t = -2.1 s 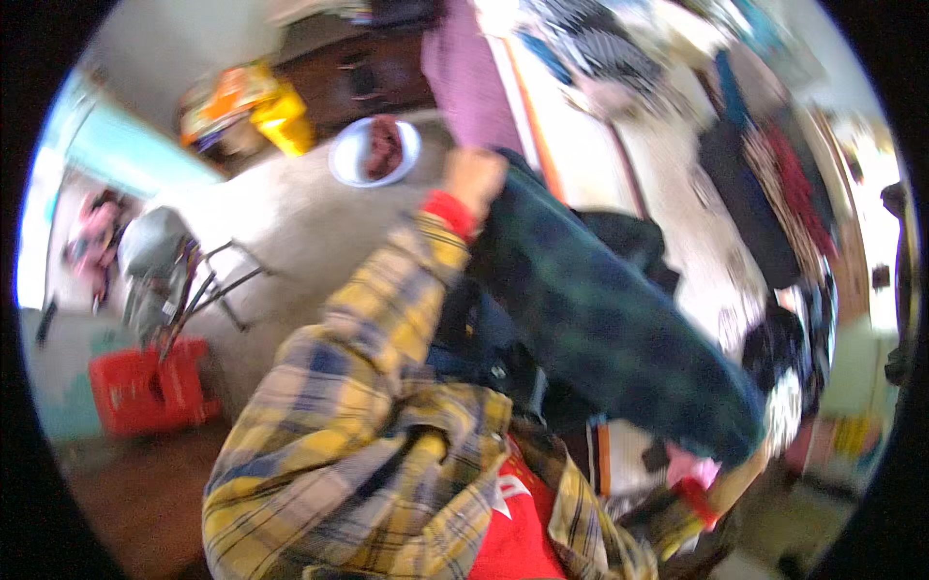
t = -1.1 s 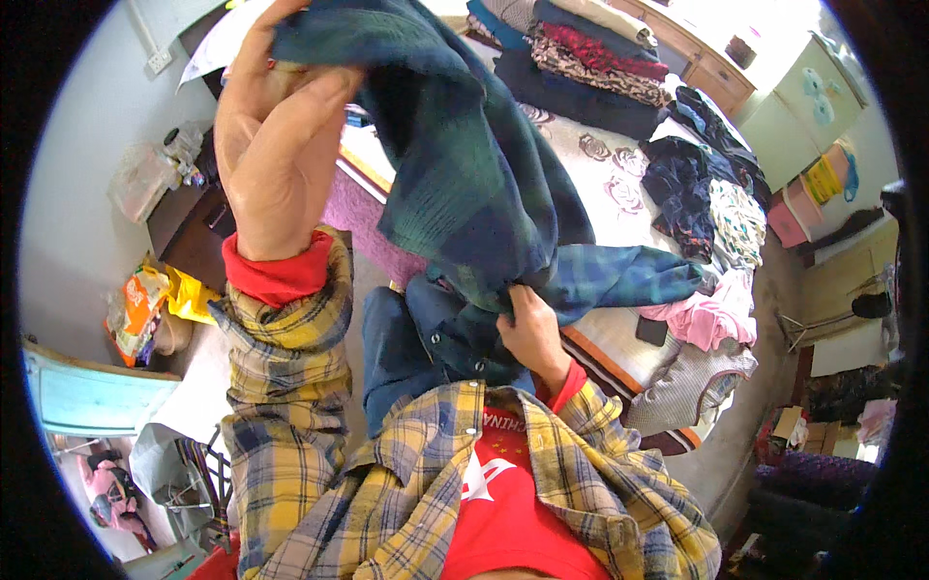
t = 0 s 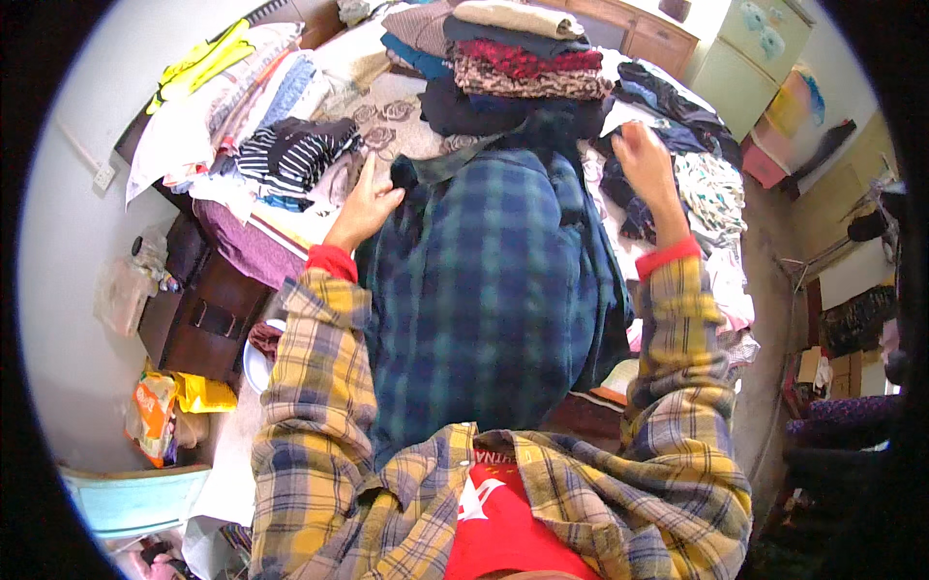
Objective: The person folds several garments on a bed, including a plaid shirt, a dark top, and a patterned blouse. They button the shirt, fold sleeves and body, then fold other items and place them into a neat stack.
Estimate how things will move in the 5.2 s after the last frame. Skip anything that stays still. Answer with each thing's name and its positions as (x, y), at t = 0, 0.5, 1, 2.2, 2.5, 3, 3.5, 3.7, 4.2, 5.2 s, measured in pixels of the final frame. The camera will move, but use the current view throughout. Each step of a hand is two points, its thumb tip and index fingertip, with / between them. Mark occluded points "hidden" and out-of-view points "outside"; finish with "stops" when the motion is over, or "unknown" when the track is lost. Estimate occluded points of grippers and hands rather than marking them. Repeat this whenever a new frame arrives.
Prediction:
green and navy plaid shirt: (493, 275) (488, 277) (467, 290) (455, 294) (424, 303) (439, 296) (440, 295) (437, 297) (450, 295) (469, 296)
left hand: (392, 194)/(364, 157) (442, 380)/(441, 349) (453, 397)/(454, 365) (343, 365)/(337, 363) (277, 363)/(278, 354) (309, 371)/(317, 350) (294, 378)/(293, 362) (306, 379)/(307, 362) (332, 393)/(332, 374) (400, 339)/(395, 333)
right hand: (614, 143)/(624, 129) (604, 294)/(626, 278) (565, 293)/(565, 277) (496, 373)/(503, 369) (502, 369)/(509, 367) (500, 371)/(498, 358) (504, 371)/(501, 359) (496, 366)/(496, 349) (372, 368)/(374, 365) (470, 364)/(470, 355)

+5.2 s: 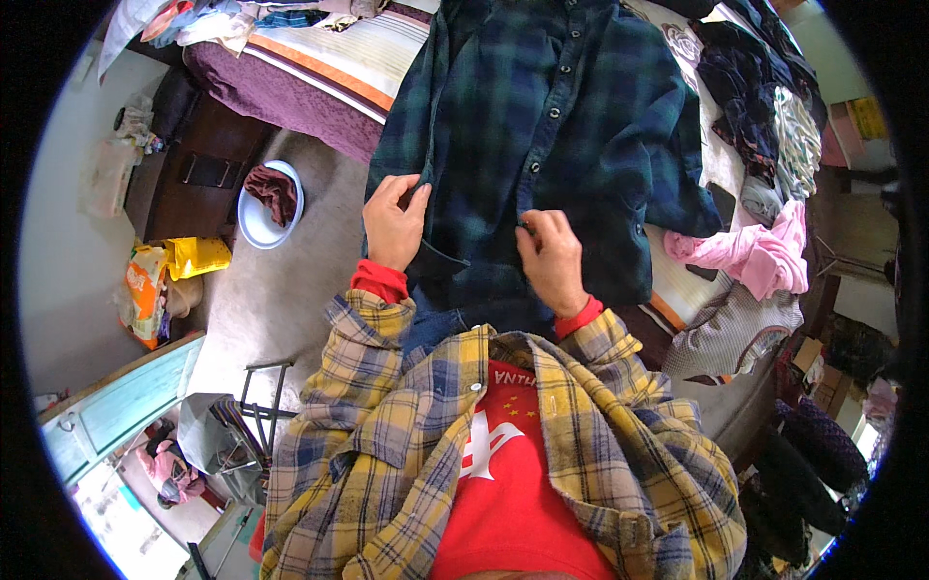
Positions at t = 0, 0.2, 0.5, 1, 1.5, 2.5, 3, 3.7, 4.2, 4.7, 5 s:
left hand: (427, 187)/(421, 178) (432, 189)/(429, 179) (447, 198)/(444, 183) (477, 216)/(474, 200) (479, 220)/(475, 202) (487, 211)/(479, 203) (482, 209)/(478, 201) (480, 202)/(476, 206) (476, 200)/(472, 204) (478, 204)/(477, 210) (479, 245)/(477, 249)
right hand: (515, 233)/(518, 221) (527, 227)/(535, 214) (515, 222)/(524, 215) (493, 205)/(493, 206) (490, 201)/(488, 207) (495, 195)/(490, 206) (489, 198)/(485, 206) (491, 202)/(489, 208) (483, 211)/(493, 215) (489, 212)/(490, 213) (491, 252)/(498, 254)

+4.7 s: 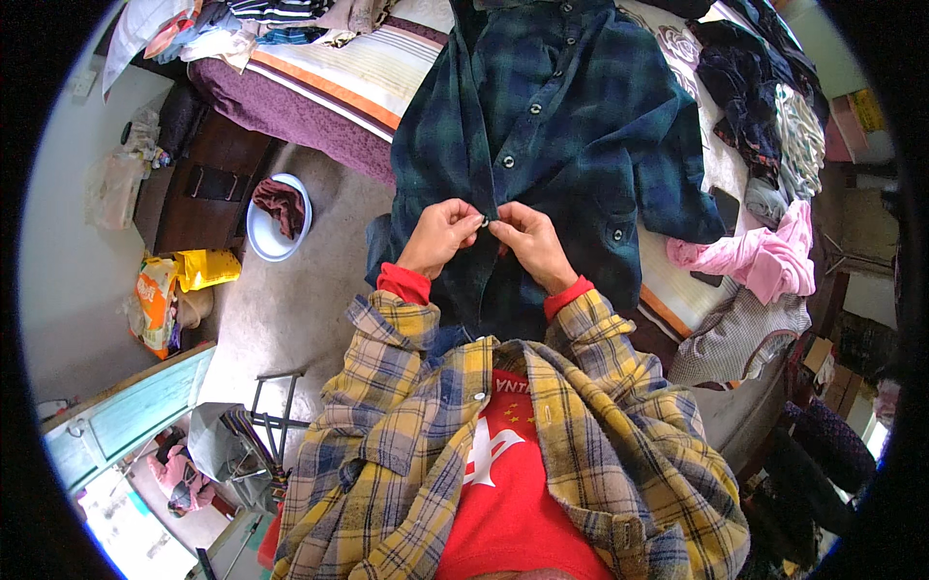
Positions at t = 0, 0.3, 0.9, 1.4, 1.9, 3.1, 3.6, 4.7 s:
left hand: (480, 217)/(479, 222) (482, 257)/(480, 261) (487, 279)/(482, 280) (510, 139)/(480, 127) (471, 135)/(466, 124) (487, 154)/(487, 137) (502, 159)/(497, 142) (511, 154)/(505, 149)
right hand: (490, 224)/(492, 226) (493, 264)/(500, 266) (528, 172)/(530, 165) (531, 167)/(543, 159) (530, 165)/(533, 164) (519, 152)/(518, 148) (516, 154)/(511, 150) (521, 146)/(531, 139)

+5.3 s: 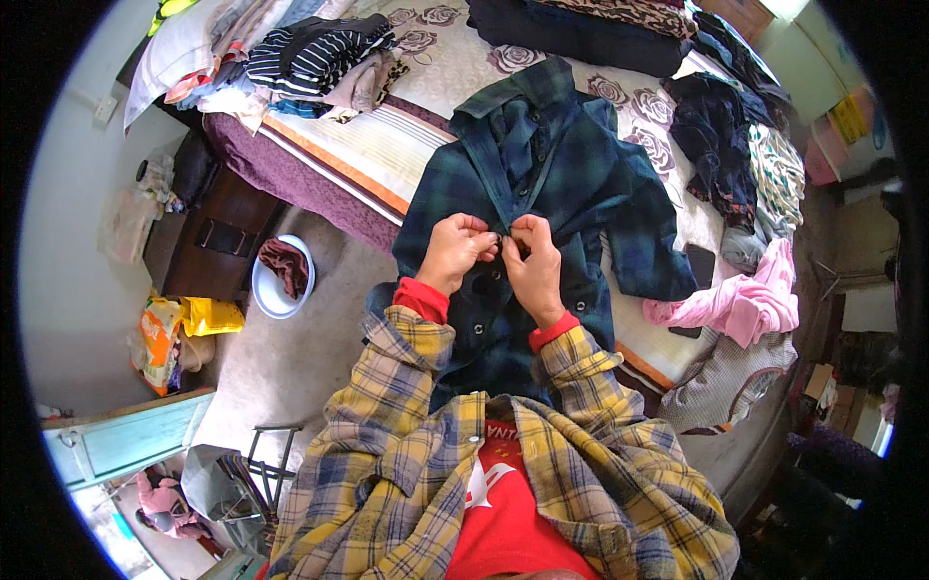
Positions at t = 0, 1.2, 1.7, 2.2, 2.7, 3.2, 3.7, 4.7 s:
green and navy plaid shirt: (523, 229) (510, 279) (522, 274) (531, 269) (533, 268) (535, 272) (542, 275) (543, 278)
left hand: (495, 234)/(489, 228) (438, 371)/(457, 349) (471, 240)/(469, 221) (505, 206)/(498, 193) (509, 202)/(512, 194) (516, 198)/(518, 195) (551, 231)/(549, 228) (557, 261)/(558, 244)
right hand: (507, 239)/(517, 226) (599, 277)/(606, 275) (582, 228)/(582, 212) (612, 206)/(608, 197) (585, 261)/(576, 239) (577, 245)/(571, 238) (570, 243)/(571, 212) (571, 259)/(564, 202)

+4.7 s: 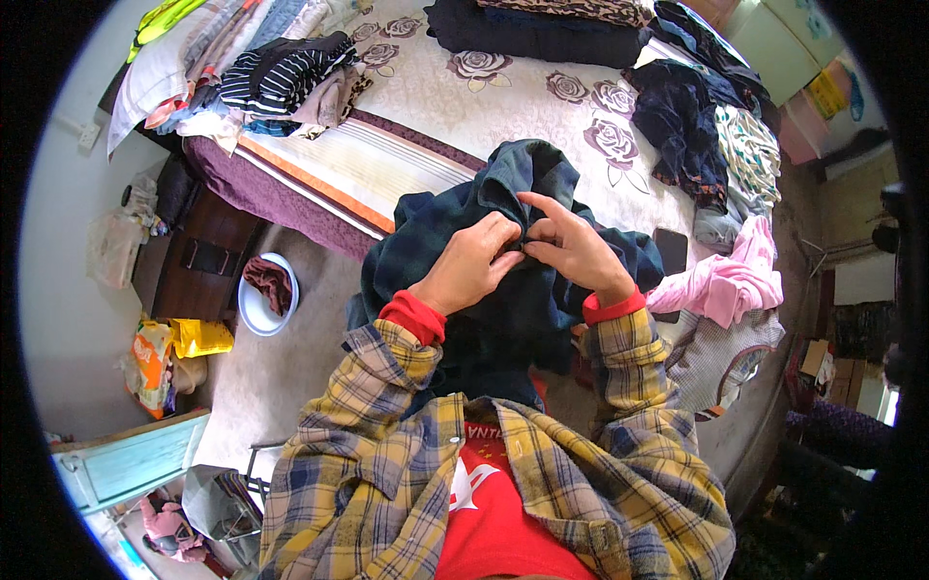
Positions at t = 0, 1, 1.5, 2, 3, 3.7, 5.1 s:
green and navy plaid shirt: (505, 273) (501, 257) (495, 259) (493, 257) (489, 267) (480, 305) (280, 126)
left hand: (517, 254)/(517, 237) (494, 235)/(499, 229) (492, 237)/(489, 230) (485, 236)/(489, 219) (493, 263)/(492, 242) (357, 226)/(387, 226) (93, 235)/(80, 200)
right hand: (531, 251)/(521, 196) (508, 235)/(510, 223) (506, 237)/(508, 227) (500, 236)/(497, 217) (505, 241)/(499, 228) (610, 207)/(617, 172) unknown

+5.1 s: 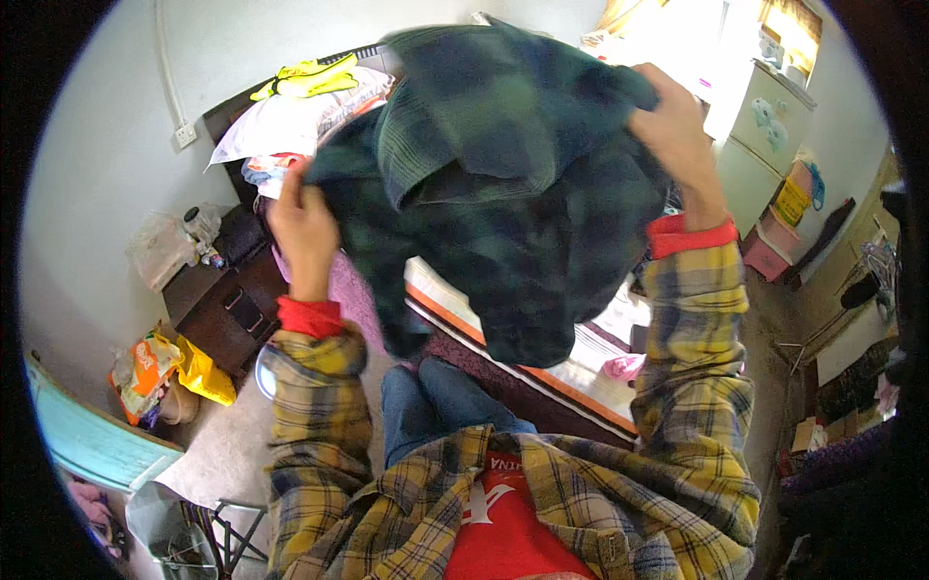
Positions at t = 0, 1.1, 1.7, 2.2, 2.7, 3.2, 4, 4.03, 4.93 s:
green and navy plaid shirt: (486, 196) (530, 288) (533, 303) (535, 308) (531, 310) (534, 309) (534, 306) (534, 306) (524, 303)
left hand: (314, 187)/(318, 160) (427, 295)/(428, 288) (439, 370)/(425, 358) (429, 373)/(422, 359) (427, 374)/(423, 361) (427, 375)/(423, 363) (427, 374)/(422, 363) (427, 374)/(422, 363) (412, 333)/(410, 329)
right hand: (624, 117)/(616, 81) (631, 306)/(634, 300) (668, 331)/(669, 326) (668, 358)/(669, 359) (649, 349)/(653, 342) (649, 337)/(653, 336) (677, 340)/(684, 342) (679, 342)/(686, 345) (677, 365)/(687, 354)

